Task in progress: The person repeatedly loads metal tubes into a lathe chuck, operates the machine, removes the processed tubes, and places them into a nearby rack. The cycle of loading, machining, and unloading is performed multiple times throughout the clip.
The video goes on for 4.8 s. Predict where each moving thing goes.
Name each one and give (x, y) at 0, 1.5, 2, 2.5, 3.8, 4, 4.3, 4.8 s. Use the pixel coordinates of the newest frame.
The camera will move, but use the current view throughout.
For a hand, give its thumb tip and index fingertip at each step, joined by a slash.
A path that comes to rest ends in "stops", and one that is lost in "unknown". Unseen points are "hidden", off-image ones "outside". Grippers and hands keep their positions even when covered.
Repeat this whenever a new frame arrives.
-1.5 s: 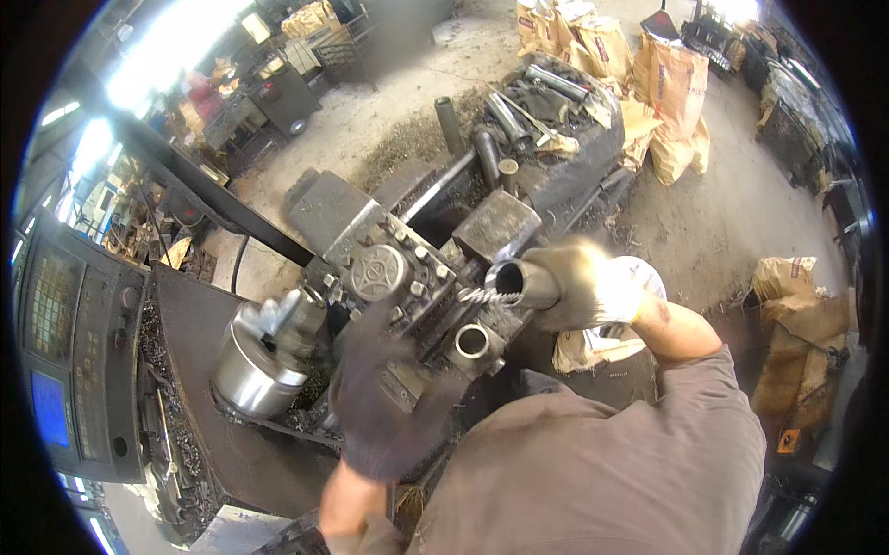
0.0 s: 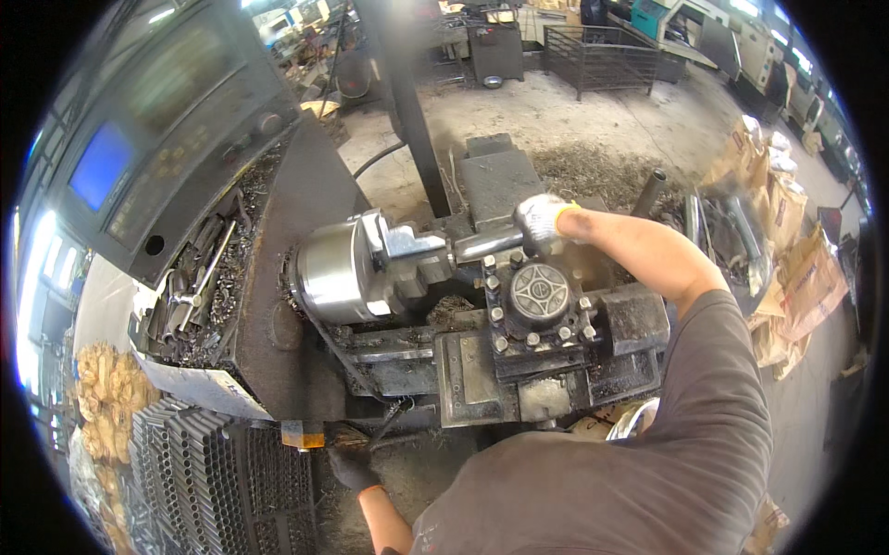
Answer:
steel tube: (490, 246) (457, 255) hidden hidden hidden hidden hidden hidden
left hand: (341, 442)/(340, 437) (265, 179)/(226, 153) (420, 438)/(405, 427) outside outside outside outside outside
right hand: (534, 247)/(536, 235) (665, 400)/(663, 404) (587, 412)/(589, 413) (470, 434)/(472, 431) (370, 523)/(371, 523) (357, 547)/(356, 545) outside unknown

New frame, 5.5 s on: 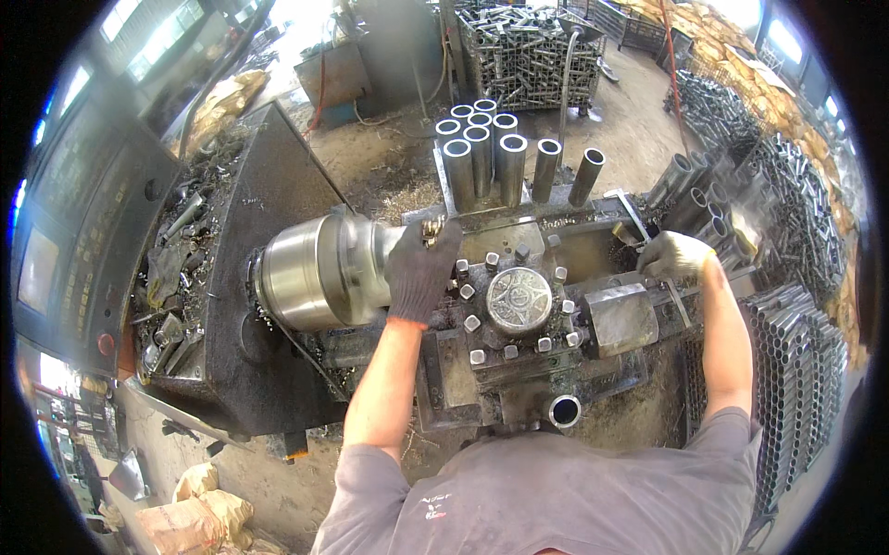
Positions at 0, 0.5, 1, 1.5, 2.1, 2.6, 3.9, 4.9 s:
steel tube: (558, 411) (558, 411) (558, 411) (558, 411) (537, 401) (477, 208) (437, 248) (422, 264)
steel tube: (425, 252) (425, 252) (428, 247) (488, 228) (503, 247) hidden hidden (680, 265)
left hand: (460, 233)/(441, 229) (382, 159)/(361, 152) (435, 317)/(412, 280) (432, 254)/(423, 229) (410, 364)/(397, 340) (353, 439)/(355, 434) (281, 462)/(297, 469) (135, 287)/(110, 276)
right hand: (648, 270)/(642, 267) (534, 71)/(531, 33) (442, 264)/(443, 256) (530, 235)/(529, 230) (551, 428)/(531, 416) (514, 227)/(516, 198) (448, 253)/(444, 246) (668, 291)/(660, 289)

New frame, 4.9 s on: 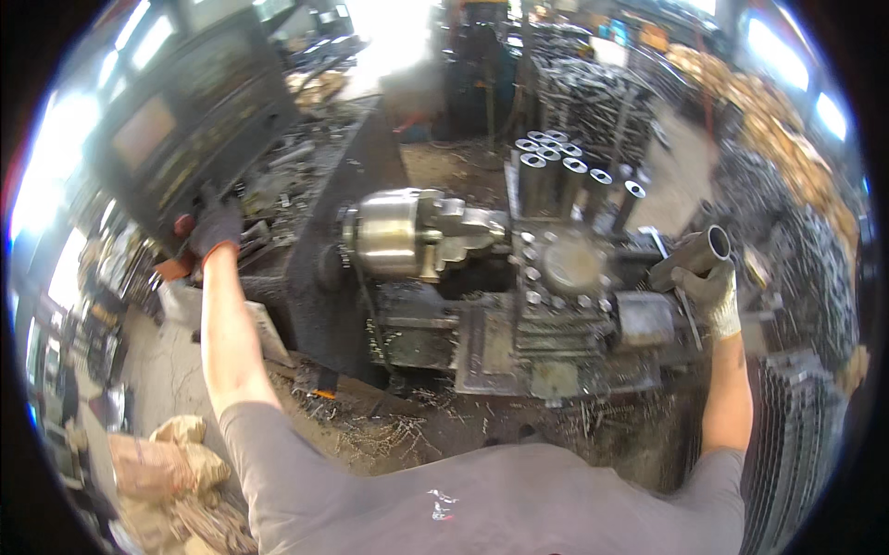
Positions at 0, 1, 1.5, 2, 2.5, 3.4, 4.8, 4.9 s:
steel tube: (690, 258) (479, 489) outside outside hidden hidden hidden hidden
left hand: (229, 193)/(205, 176) outside outside outside outside outside/(563, 554) outside outside
right hand: (680, 274)/(674, 273) (484, 514)/(468, 497) outside outside unknown

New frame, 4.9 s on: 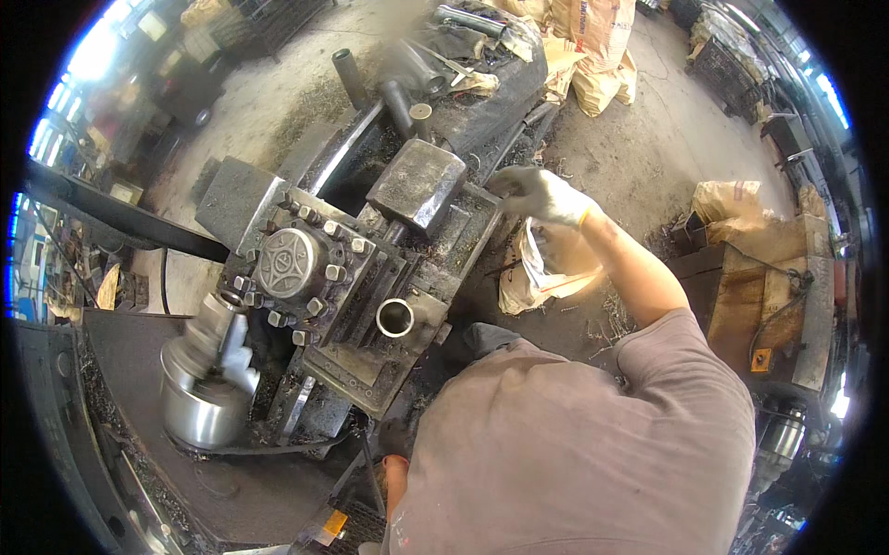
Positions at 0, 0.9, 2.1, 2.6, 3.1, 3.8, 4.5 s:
steel tube: (397, 321) (255, 255) (229, 303) (229, 303) hidden hidden hidden
left hand: (403, 423)/(398, 421) (404, 490)/(407, 484) (304, 546)/(295, 554) (99, 406)/(70, 412) (486, 477)/(483, 478) (583, 460)/(587, 454) (513, 554)/(516, 548)
right hand: (506, 214)/(495, 193) (289, 220)/(281, 210) (423, 102)/(416, 84) (544, 267)/(547, 272) (473, 314)/(478, 313) (408, 530)/(405, 529) outside

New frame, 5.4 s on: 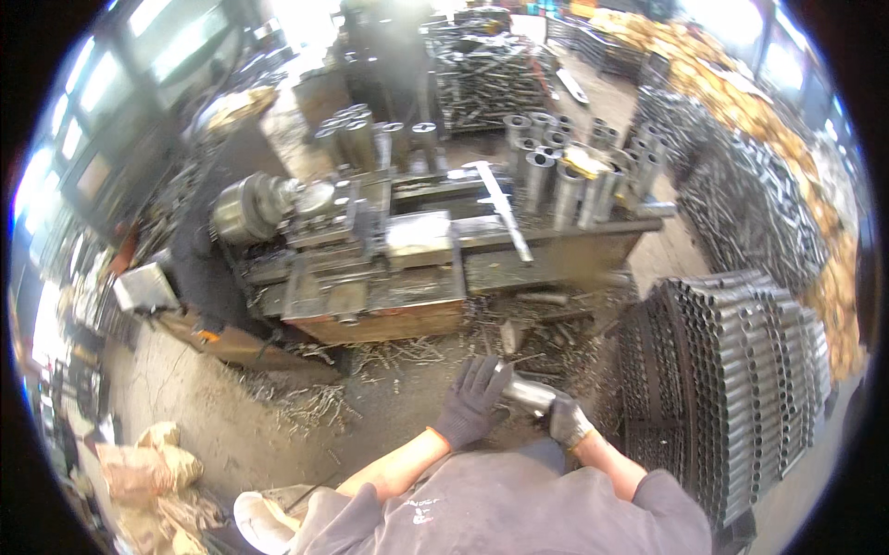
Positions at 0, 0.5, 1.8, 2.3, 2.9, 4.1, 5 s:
steel tube: hidden (302, 194) (302, 194) (302, 194) (302, 194) (352, 203) (284, 168)
steel tube: (522, 397) (269, 303) (277, 248) (277, 248) (277, 248) (277, 248) (284, 244)
steel tube: (536, 390) (358, 314) (326, 275) stops
left hand: (500, 407)/(504, 367) (315, 323)/(306, 315) (234, 343)/(243, 341) (213, 365)/(225, 364) (295, 299)/(295, 292) (311, 199)/(311, 185) (309, 258)/(310, 253)
right hand: (550, 397)/(532, 386) (369, 315)/(360, 293) (311, 210)/(311, 211) (328, 185)/(330, 189) (304, 185)/(308, 186) (366, 208)/(362, 207) (290, 178)/(267, 163)

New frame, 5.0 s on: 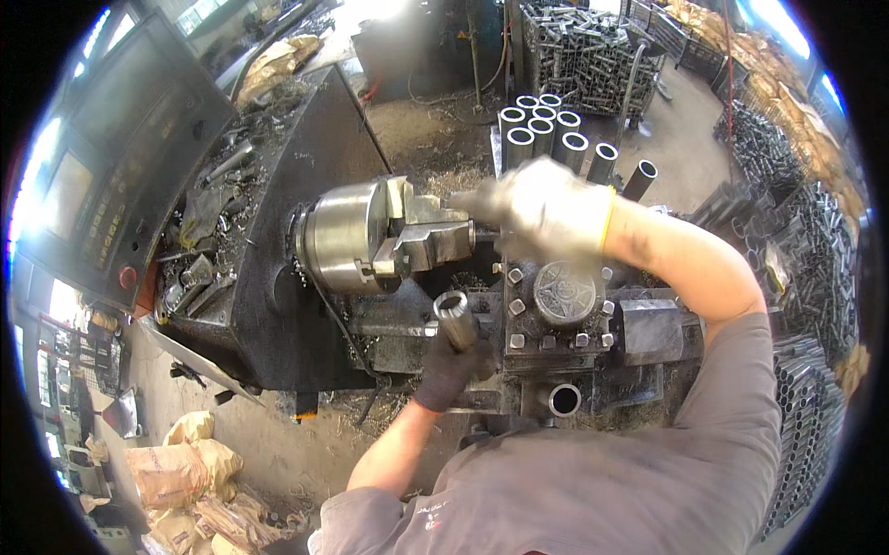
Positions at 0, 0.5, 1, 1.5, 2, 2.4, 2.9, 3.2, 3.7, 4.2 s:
steel tube: (483, 204) (546, 238) hidden hidden hidden (592, 196) (710, 278) (656, 441) (481, 491) outside
steel tube: (457, 322) (523, 211) (514, 236) (495, 232) (477, 232) (477, 232) (477, 232) (477, 232) hidden hidden
left hand: (493, 340)/(481, 323) (447, 320)/(435, 299) (343, 414)/(348, 415) (282, 428)/(301, 432) (291, 421)/(304, 427) (241, 401)/(223, 399) (172, 238)/(142, 223) (381, 425)/(364, 392) (460, 516)/(453, 515) outside
right hand: (498, 230)/(455, 192) (566, 217)/(567, 204) (558, 255)/(566, 241) (511, 254)/(519, 245) (532, 243)/(531, 225) (591, 218)/(596, 200) (703, 295)/(716, 257) (638, 477)/(641, 444) (488, 512)/(471, 505) outside

